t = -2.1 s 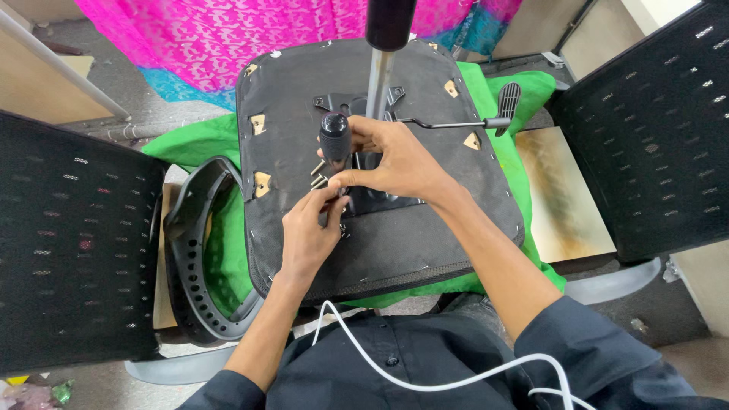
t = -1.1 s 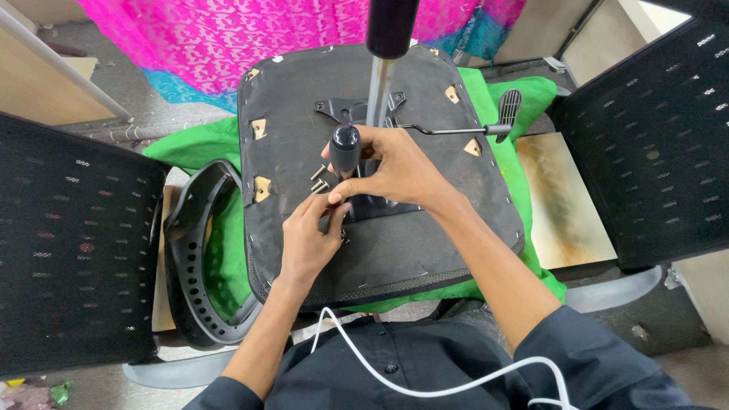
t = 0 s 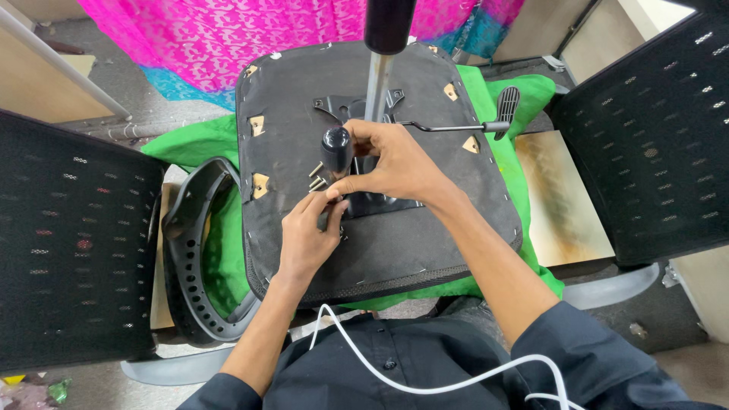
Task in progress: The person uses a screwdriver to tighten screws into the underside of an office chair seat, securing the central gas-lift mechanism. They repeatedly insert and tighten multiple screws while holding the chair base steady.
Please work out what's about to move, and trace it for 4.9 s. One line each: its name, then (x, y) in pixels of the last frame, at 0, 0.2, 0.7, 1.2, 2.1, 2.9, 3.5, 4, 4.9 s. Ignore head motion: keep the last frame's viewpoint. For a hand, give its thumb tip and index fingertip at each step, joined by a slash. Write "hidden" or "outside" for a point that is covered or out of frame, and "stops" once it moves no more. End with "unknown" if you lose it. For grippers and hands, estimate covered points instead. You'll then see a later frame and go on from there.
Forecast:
right hand: (334, 191)/(336, 160) (334, 189)/(326, 148) (334, 191)/(327, 145) (333, 186)/(323, 147) (332, 185)/(333, 147) (328, 184)/(326, 150) (329, 186)/(328, 146) (329, 190)/(330, 150) (331, 186)/(325, 144)

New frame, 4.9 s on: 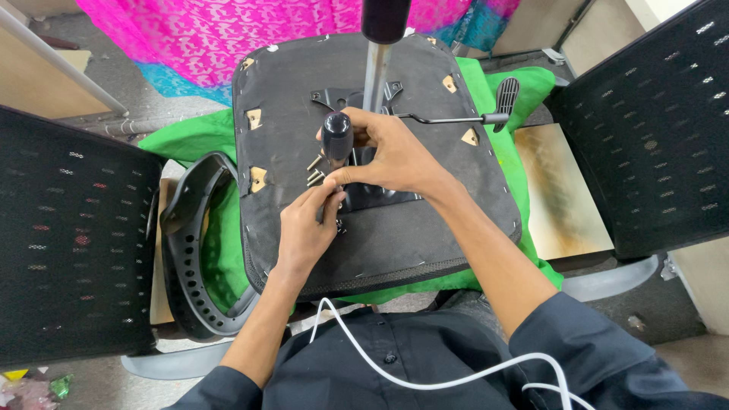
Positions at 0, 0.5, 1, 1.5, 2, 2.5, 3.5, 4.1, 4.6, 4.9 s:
black-handled screwdriver: (337, 153) (336, 155) (332, 157) (338, 157) (335, 155) (332, 158) (330, 160) (322, 161) (327, 156) (322, 162)
left hand: (339, 195)/(335, 183) (339, 195)/(335, 184) (340, 197)/(335, 185) (341, 195)/(333, 188) (344, 198)/(337, 183) (337, 196)/(337, 181) (334, 195)/(334, 188) (334, 197)/(332, 196) (335, 203)/(334, 191) (335, 200)/(332, 198)
right hand: (330, 181)/(324, 139) (331, 184)/(330, 143) (330, 184)/(329, 141) (330, 187)/(332, 146) (330, 185)/(332, 148) (332, 181)/(323, 150) (303, 116)/(326, 153) (291, 121)/(309, 155) (307, 117)/(315, 153) (286, 125)/(303, 163)

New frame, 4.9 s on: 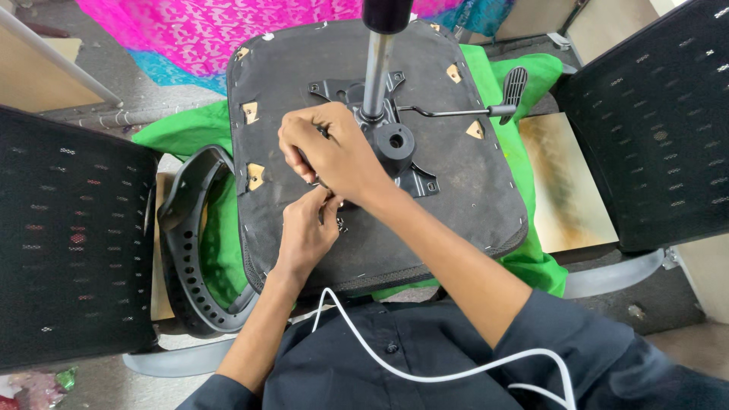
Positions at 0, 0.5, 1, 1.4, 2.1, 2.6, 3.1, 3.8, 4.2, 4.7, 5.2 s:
black-handled screwdriver: (323, 159) (329, 154) (327, 166) (331, 154) (331, 160) (322, 154) (361, 136) (458, 165) (464, 208) (465, 230) (482, 201)
silver screw: hidden hidden hidden hidden hidden hidden hidden (309, 175) (352, 171) (413, 194) (438, 174)
left hand: (337, 198)/(334, 196) (338, 196)/(336, 191) (337, 195)/(337, 195) (338, 198)/(338, 191) (345, 213)/(331, 177) (293, 200)/(290, 189) (305, 187)/(301, 173) (305, 179)/(304, 176) (344, 180)/(346, 178) (403, 195)/(405, 195) (425, 211)/(426, 210)
right hand: (286, 122)/(304, 161) (302, 116)/(315, 150) (295, 135)/(312, 167) (304, 116)/(319, 154) (315, 110)/(299, 143) (308, 111)/(315, 156) (335, 96)/(339, 127) (470, 108)/(465, 123) (430, 163)/(424, 163) (420, 198)/(422, 194) (445, 171)/(450, 163)

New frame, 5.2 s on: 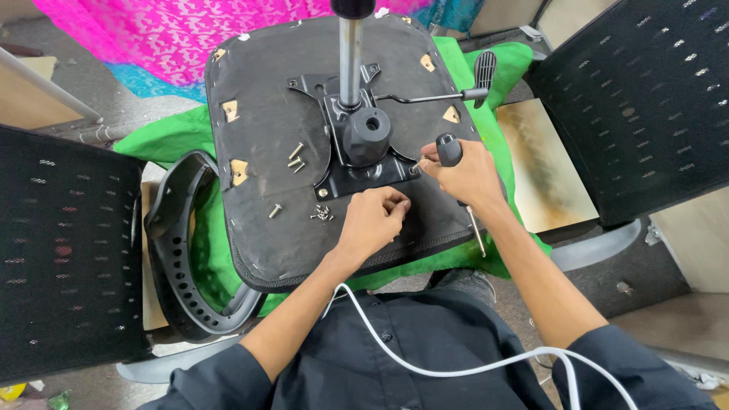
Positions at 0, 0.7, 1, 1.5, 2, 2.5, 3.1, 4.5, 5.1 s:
black-handled screwdriver: (461, 191) (455, 175) (457, 171) (461, 173) (453, 172) (458, 173) (456, 174) (450, 180) (495, 130)
left hand: (405, 204)/(406, 203) (405, 201)/(406, 203) (384, 169)/(343, 145) (379, 160)/(358, 115) (379, 164)/(360, 116) (380, 162)/(360, 116) (380, 161)/(356, 115) (378, 164)/(355, 115) (411, 202)/(412, 185)
right hand: (423, 163)/(428, 155) (419, 170)/(423, 159) (422, 168)/(421, 158) (425, 170)/(425, 159) (410, 166)/(438, 166) (419, 172)/(421, 158) (414, 177)/(427, 157) (404, 177)/(433, 171) (516, 82)/(519, 83)

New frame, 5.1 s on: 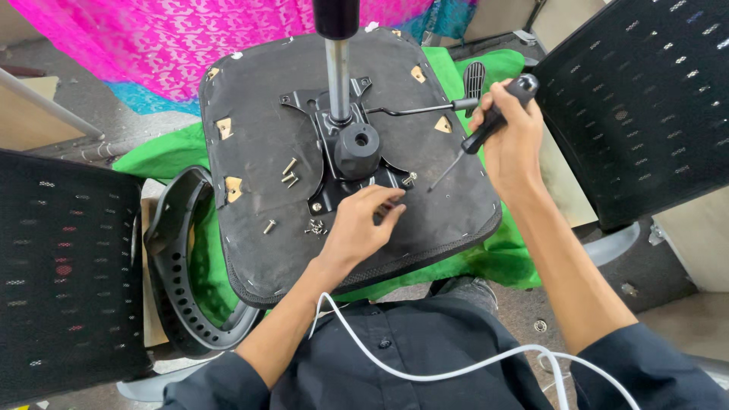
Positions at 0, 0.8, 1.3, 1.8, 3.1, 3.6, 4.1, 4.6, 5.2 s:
black-handled screwdriver: (481, 136) (484, 128) (478, 130) (477, 131) (435, 123) (441, 118) stops
left hand: (402, 210)/(403, 192) (414, 180)/(412, 175) (415, 180)/(413, 174) (414, 182)/(413, 176) (408, 179)/(406, 175) stops
right hand: (498, 88)/(501, 89) (518, 82)/(520, 86) (510, 86)/(512, 88) (505, 88)/(512, 87) (418, 124)/(431, 94) (429, 133)/(436, 91) (421, 130)/(432, 88) (427, 132)/(433, 85) (425, 131)/(432, 99)

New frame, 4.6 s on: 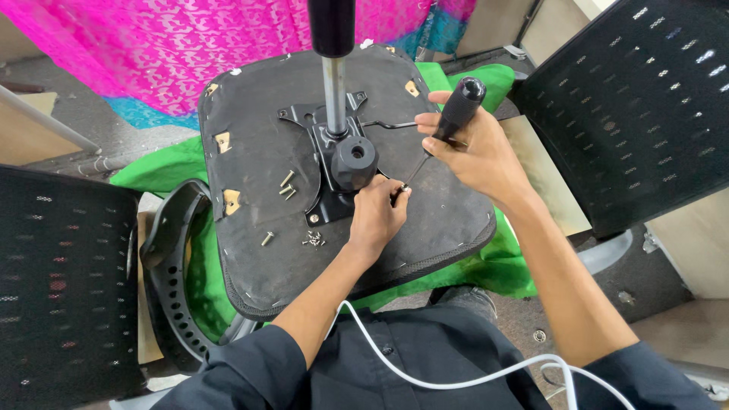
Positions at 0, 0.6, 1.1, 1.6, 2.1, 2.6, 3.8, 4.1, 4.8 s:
right hand: (425, 146)/(429, 100) (422, 145)/(429, 114) (412, 153)/(445, 143) (419, 145)/(431, 129) (412, 149)/(442, 136) (421, 149)/(430, 126) (411, 156)/(441, 147) (416, 149)/(427, 130) (418, 144)/(438, 127)

